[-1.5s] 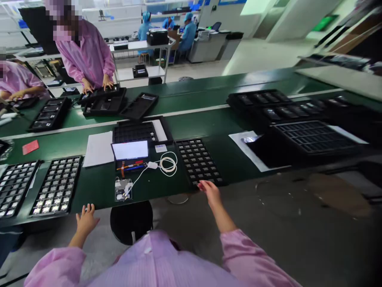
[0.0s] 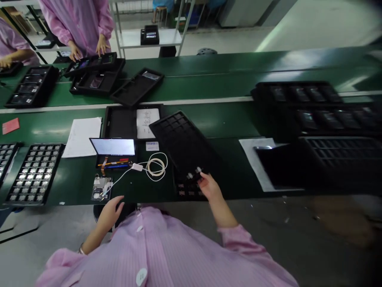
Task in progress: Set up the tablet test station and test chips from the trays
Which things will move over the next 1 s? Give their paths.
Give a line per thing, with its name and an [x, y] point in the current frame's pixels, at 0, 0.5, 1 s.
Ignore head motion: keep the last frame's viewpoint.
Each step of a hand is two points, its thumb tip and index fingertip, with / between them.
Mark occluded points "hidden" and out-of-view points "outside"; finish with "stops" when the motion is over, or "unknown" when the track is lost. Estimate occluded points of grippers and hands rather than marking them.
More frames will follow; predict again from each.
black grid tray with two chips: [184, 147] [197, 169] [194, 169]
left hand: [123, 203]/[125, 197] [160, 210]/[162, 206] [170, 208]/[172, 206]
right hand: [200, 173]/[203, 170] [194, 197]/[198, 199] [193, 199]/[197, 202]

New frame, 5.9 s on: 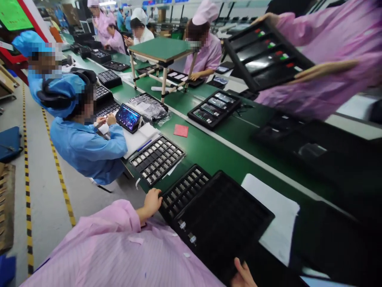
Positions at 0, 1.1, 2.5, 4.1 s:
black grid tray with two chips: [222, 223] [217, 227] [191, 201] [181, 204]
right hand: [232, 255]/[236, 255] [233, 266]/[234, 261] [209, 229]/[211, 229] [196, 229]/[196, 229]

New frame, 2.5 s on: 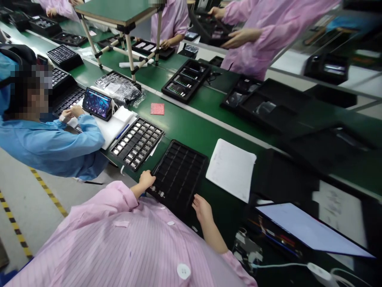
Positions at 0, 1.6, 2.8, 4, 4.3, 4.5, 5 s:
black grid tray with two chips: [177, 175] [168, 181] [169, 182] [169, 182] [165, 181] [162, 180] [160, 184]
white paper sheets: [232, 169] [232, 169] [230, 167] [174, 184] [170, 185] [168, 185] [167, 191]
right hand: [194, 195]/[196, 194] [184, 198]/[184, 198] [214, 174]/[214, 175] [172, 200]/[166, 201] [184, 207]/[185, 207] [177, 204]/[179, 206] [179, 214]/[180, 212]

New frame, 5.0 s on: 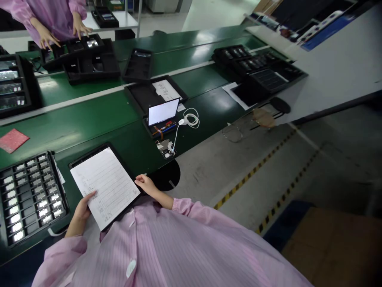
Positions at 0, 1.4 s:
black grid tray with two chips: [106, 186] [170, 212]
white paper sheets: [106, 187] [174, 213]
left hand: [96, 194]/[97, 188] [171, 223]/[167, 219]

